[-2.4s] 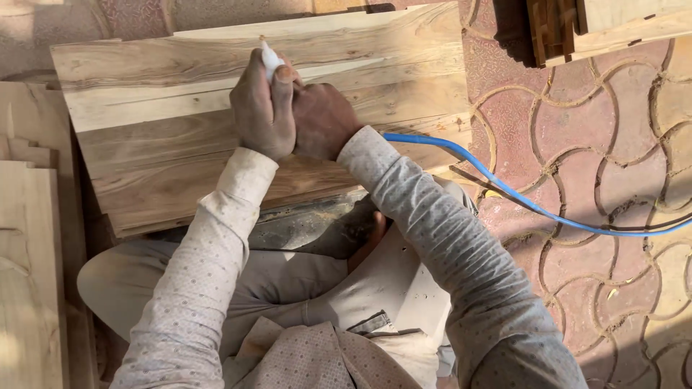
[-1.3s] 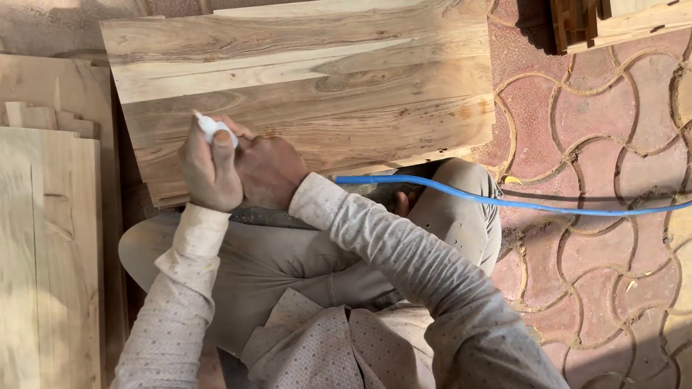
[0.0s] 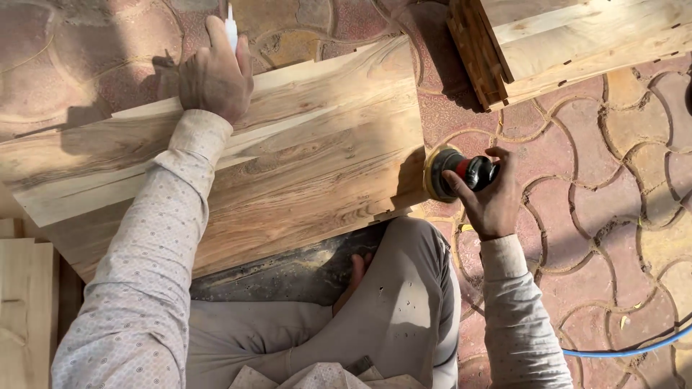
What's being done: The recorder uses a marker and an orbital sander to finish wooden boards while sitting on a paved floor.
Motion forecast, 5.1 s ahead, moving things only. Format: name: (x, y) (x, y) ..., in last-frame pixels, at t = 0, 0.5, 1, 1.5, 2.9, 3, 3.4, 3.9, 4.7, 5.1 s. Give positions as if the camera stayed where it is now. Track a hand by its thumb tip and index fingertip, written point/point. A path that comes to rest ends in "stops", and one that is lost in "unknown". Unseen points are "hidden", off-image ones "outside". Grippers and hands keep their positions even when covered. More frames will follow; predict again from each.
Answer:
small white glue bottle: (230, 32) (241, 126) (261, 244) (193, 261) (416, 165) (413, 147) (415, 161) (290, 223) (346, 212) (122, 279)
black and red orbital sander: (460, 174) (500, 222) (443, 251) hidden hidden hidden hidden hidden hidden hidden
glued wooden board: (232, 168) (197, 168) (240, 193) (235, 207) stops
left hand: (239, 42)/(219, 39) (257, 120)/(236, 115) (280, 237)/(266, 237) (213, 252)/(218, 251) (427, 160)/(420, 154) (426, 152)/(420, 144) (428, 162)/(420, 158) (305, 220)/(306, 221) (354, 209)/(352, 211) (142, 266)/(154, 264)
right hand: (441, 178)/(484, 152) (488, 222)/(536, 216) (430, 252)/(469, 229) (232, 273)/(230, 246) (402, 195)/(414, 164) (401, 184)/(416, 155) (404, 194)/(414, 165) (306, 248)/(311, 216) (336, 243)/(350, 210) (173, 283)/(168, 255)

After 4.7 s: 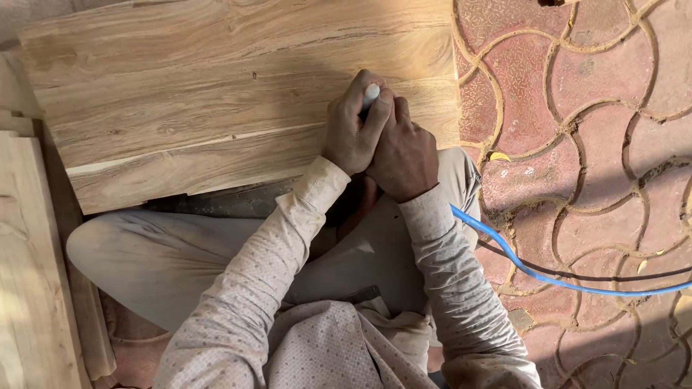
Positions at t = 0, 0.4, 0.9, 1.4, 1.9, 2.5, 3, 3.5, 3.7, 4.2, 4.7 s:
small white glue bottle: (371, 94) (118, 144) (210, 138) (147, 177) (75, 222) (41, 240) (120, 190) (150, 219) (92, 242) (99, 239) (97, 239)
black and red orbital sander: hidden hidden hidden (270, 142) (159, 182) (126, 199) (179, 163) (294, 123) (340, 111) (263, 147) (155, 173)
left hand: (380, 91)/(377, 94) (137, 132)/(153, 133) (214, 129)/(222, 128) (270, 147)/(252, 147) (74, 210)/(59, 207) (30, 230)/(23, 221) (121, 181)/(109, 177) (162, 217)/(135, 208) (103, 242)/(79, 238) (110, 241)/(94, 244) (107, 242)/(91, 243)
right hand: (354, 134)/(375, 96) (177, 159)/(169, 128) (243, 155)/(240, 125) (331, 83)/(324, 77) (275, 110)/(279, 102) (236, 141)/(242, 132) (274, 132)/(274, 120) (293, 137)/(295, 96) (336, 119)/(349, 80) (261, 154)/(261, 118) (154, 182)/(146, 151)

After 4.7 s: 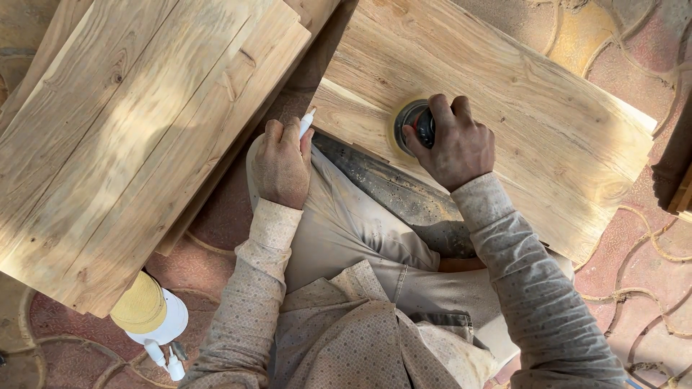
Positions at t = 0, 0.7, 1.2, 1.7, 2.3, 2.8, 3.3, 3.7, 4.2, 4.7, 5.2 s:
small white glue bottle: (305, 124) (265, 134) (275, 133) (273, 136) (284, 140) (294, 145) (292, 137) (417, 84) (434, 104) (450, 122) (466, 139)
black and red orbital sander: (417, 126) (322, 90) (330, 84) (337, 83) (375, 123) (415, 128) (445, 143) (424, 127) (472, 170) (511, 209) hidden
left hand: (311, 133)/(296, 122) (279, 130)/(273, 131) (288, 131)/(280, 132) (287, 131)/(278, 132) (298, 138)/(288, 136) (307, 142)/(296, 140) (312, 135)/(300, 131) (434, 88)/(434, 87) (506, 123)/(485, 131) (544, 166)/(522, 175) (481, 141)/(477, 144)
right hand: (405, 130)/(434, 111) (314, 84)/(336, 59) (322, 87)/(341, 56) (330, 87)/(349, 58) (366, 116)/(390, 91) (405, 129)/(431, 116) (436, 143)/(463, 132) (399, 138)/(424, 107) (449, 171)/(468, 140) (487, 196)/(513, 174) (423, 186)/(447, 158)

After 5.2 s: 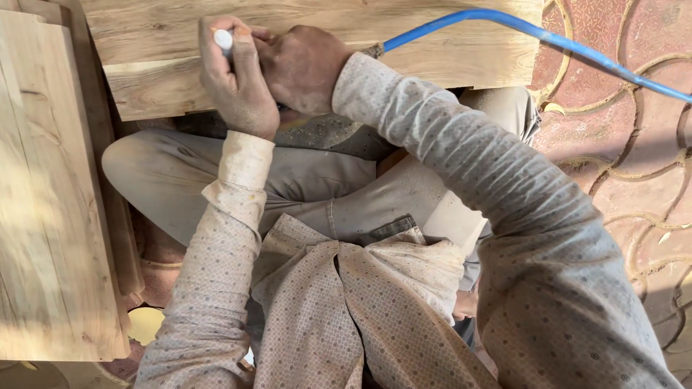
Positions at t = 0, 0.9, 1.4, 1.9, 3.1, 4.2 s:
small white glue bottle: (223, 40) (118, 3) hidden hidden outside outside
left hand: (238, 26)/(247, 31) outside outside outside outside outside
right hand: (268, 112)/(265, 63) (189, 53)/(187, 30) outside outside outside outside

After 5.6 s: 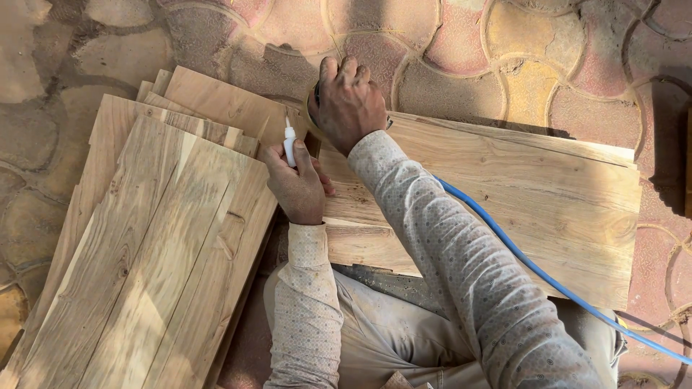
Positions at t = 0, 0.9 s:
black and red orbital sander: (320, 102) (337, 105)
right hand: (313, 87)/(338, 71) (334, 86)/(359, 74)

